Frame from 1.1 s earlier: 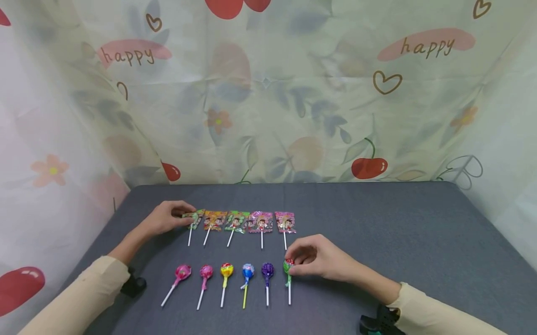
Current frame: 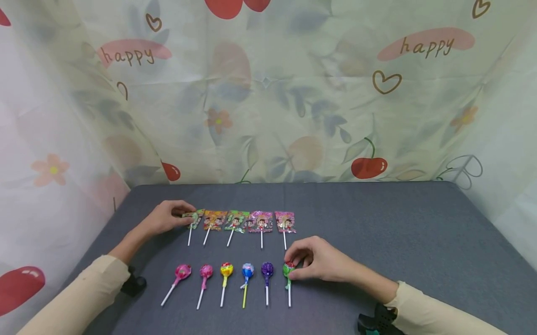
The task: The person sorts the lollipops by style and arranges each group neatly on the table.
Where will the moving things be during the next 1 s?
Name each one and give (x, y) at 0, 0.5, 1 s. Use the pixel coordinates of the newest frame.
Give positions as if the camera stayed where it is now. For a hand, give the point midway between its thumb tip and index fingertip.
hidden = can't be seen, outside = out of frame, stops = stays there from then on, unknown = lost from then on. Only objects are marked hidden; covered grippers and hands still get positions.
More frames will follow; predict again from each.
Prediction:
right hand: (285, 265) (287, 263) (295, 259)

